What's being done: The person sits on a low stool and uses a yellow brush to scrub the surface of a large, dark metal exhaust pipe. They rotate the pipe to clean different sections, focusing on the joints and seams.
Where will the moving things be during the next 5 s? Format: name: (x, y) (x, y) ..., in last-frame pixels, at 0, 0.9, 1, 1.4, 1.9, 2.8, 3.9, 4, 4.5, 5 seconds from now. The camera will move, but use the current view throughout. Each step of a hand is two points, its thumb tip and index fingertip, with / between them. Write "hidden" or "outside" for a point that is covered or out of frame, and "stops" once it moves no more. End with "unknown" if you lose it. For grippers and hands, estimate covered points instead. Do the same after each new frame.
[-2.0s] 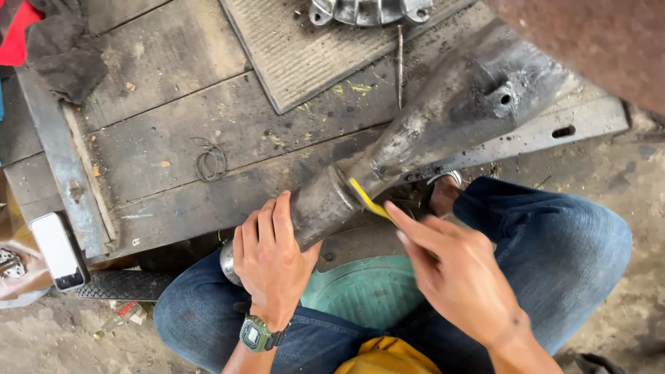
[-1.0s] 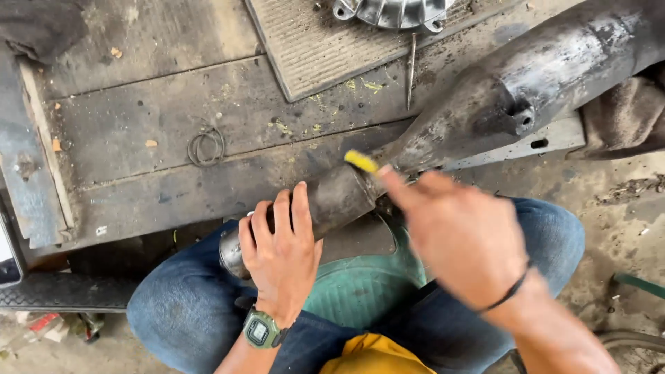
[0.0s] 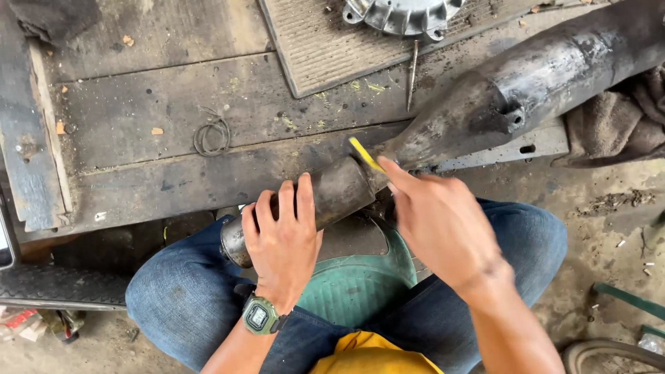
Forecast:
yellow brush: (371, 162) (394, 194) (377, 172) (379, 174) (394, 205) (394, 199) (379, 187) (406, 172) (419, 165) (460, 175)
large dark metal exhaust pipe: (468, 112) (463, 117) (461, 115) (456, 114) (449, 119) (446, 116) (464, 119) (462, 114) (464, 115) (469, 112)
left hand: (315, 225)/(303, 176) (318, 223)/(305, 177) (317, 222)/(305, 177) (318, 221)/(306, 176) (318, 214)/(304, 173) (319, 209)/(302, 172) (319, 221)/(306, 173) (319, 222)/(304, 173) (318, 225)/(304, 175) (315, 230)/(304, 175)
right hand: (406, 197)/(385, 165) (414, 218)/(397, 184) (405, 211)/(391, 175) (403, 210)/(397, 179) (408, 219)/(400, 196) (410, 212)/(399, 190) (411, 225)/(403, 187) (420, 222)/(412, 185) (425, 211)/(418, 175) (477, 214)/(469, 173)

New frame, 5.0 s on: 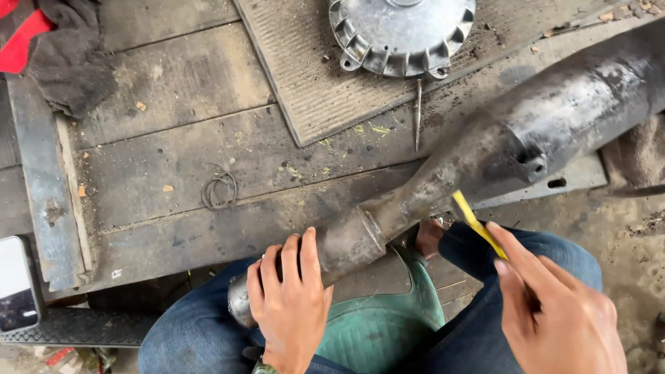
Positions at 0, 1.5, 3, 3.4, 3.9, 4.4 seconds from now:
yellow brush: (478, 226) (386, 209) (434, 217) (427, 237) (420, 241) (404, 255)
large dark metal exhaust pipe: (483, 154) (467, 166) (477, 169) (481, 159) (479, 154) (476, 148)
left hand: (325, 282)/(307, 232) (298, 257)/(304, 237) (300, 258)/(307, 236) (325, 265)/(310, 233) (330, 268)/(311, 231) (329, 273)/(310, 228)
right hand: (501, 272)/(487, 225) (447, 244)/(410, 210) (446, 282)/(432, 234) (431, 272)/(426, 246) (432, 277)/(426, 249) (426, 272)/(421, 249)

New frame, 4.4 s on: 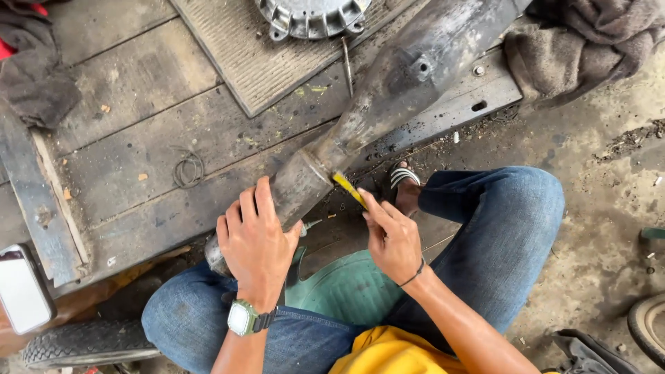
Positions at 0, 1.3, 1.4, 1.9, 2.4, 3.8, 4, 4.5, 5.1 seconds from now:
yellow brush: (354, 193) (356, 199) (383, 173) (385, 166) (354, 174) (370, 174) (361, 182) (348, 185) (340, 176)
right hand: (377, 205)/(366, 184) (387, 214)/(373, 190) (390, 212)/(377, 185) (395, 182)/(389, 164) (368, 182)/(362, 194) (368, 196)/(374, 205) (367, 198)/(375, 206) (364, 191)/(365, 202) (357, 188)/(364, 204)

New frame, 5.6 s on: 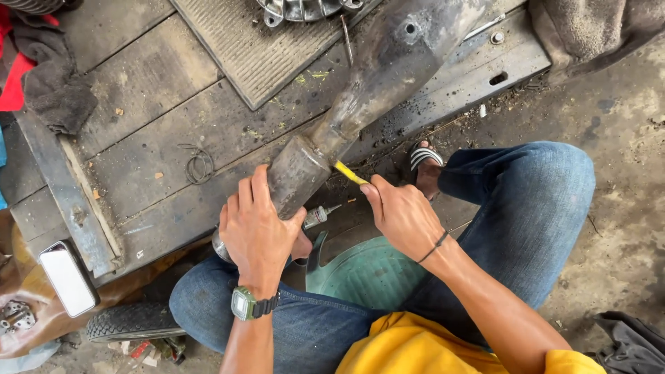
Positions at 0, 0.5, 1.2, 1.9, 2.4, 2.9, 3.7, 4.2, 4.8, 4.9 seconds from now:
yellow brush: (354, 177) (334, 160) (341, 166) (352, 178) (345, 176) (347, 170) (350, 162) (345, 173) (341, 171) (328, 154)
right hand: (363, 183)/(371, 194) (348, 174)/(360, 188) (358, 178)/(363, 186) (367, 182)/(378, 198) (360, 181)/(373, 197) (361, 178)/(381, 191) (362, 172)/(377, 192) (351, 178)/(357, 195) (348, 178)/(353, 197) (347, 176)/(348, 186)

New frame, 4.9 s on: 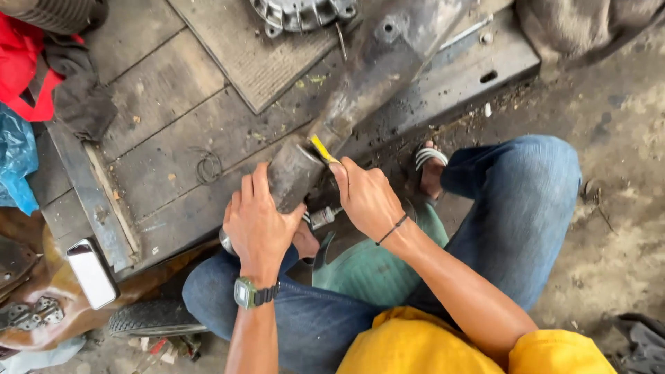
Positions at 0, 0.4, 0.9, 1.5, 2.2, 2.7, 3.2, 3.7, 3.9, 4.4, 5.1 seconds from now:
yellow brush: (325, 154) (343, 176) (327, 157) (331, 160) (343, 172) (319, 151) (331, 159) (326, 160) (313, 147) (385, 134) (317, 154)
large dark metal exhaust pipe: (370, 60) (367, 61) (372, 61) (371, 62) (375, 66) (384, 76) (391, 78) (387, 78) (390, 80) (390, 68) (386, 66)
right hand: (343, 174)/(346, 184) (348, 179)/(351, 190) (344, 169)/(348, 183) (344, 174)/(347, 172) (349, 178)/(355, 177) (336, 166)/(353, 188) (339, 168)/(361, 191) (337, 171)/(357, 185) (331, 166)/(352, 181) (388, 157)/(402, 150) (349, 167)/(337, 150)

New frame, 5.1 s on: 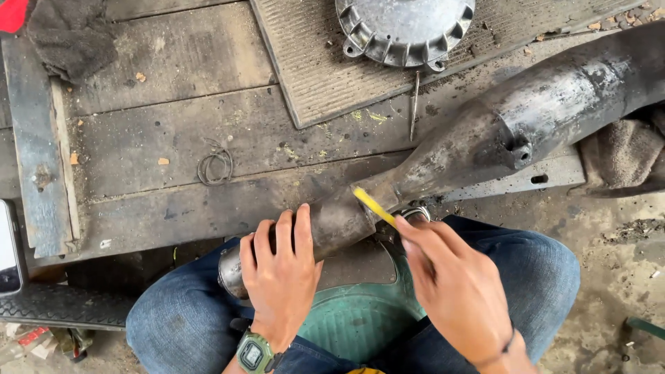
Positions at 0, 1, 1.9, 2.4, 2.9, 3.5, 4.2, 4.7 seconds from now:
yellow brush: (379, 211) (363, 165) (363, 180) (364, 185) (363, 189) (380, 199) (404, 204) (404, 208)
large dark metal exhaust pipe: (474, 140) (472, 138) (472, 139) (473, 140) (471, 146) (466, 154) (478, 151) (481, 156)
left hand: (317, 256)/(301, 208) (315, 257)/(302, 207) (316, 254)/(301, 207) (317, 254)/(303, 208) (317, 253)/(302, 209) (292, 238)/(299, 213) (330, 260)/(302, 210) (330, 263)/(302, 214)
right hand: (416, 240)/(406, 215) (408, 215)/(389, 180) (390, 214)/(383, 191) (400, 221)/(392, 195) (402, 234)/(390, 203) (420, 228)/(418, 221) (427, 246)/(422, 225) (423, 252)/(423, 244)

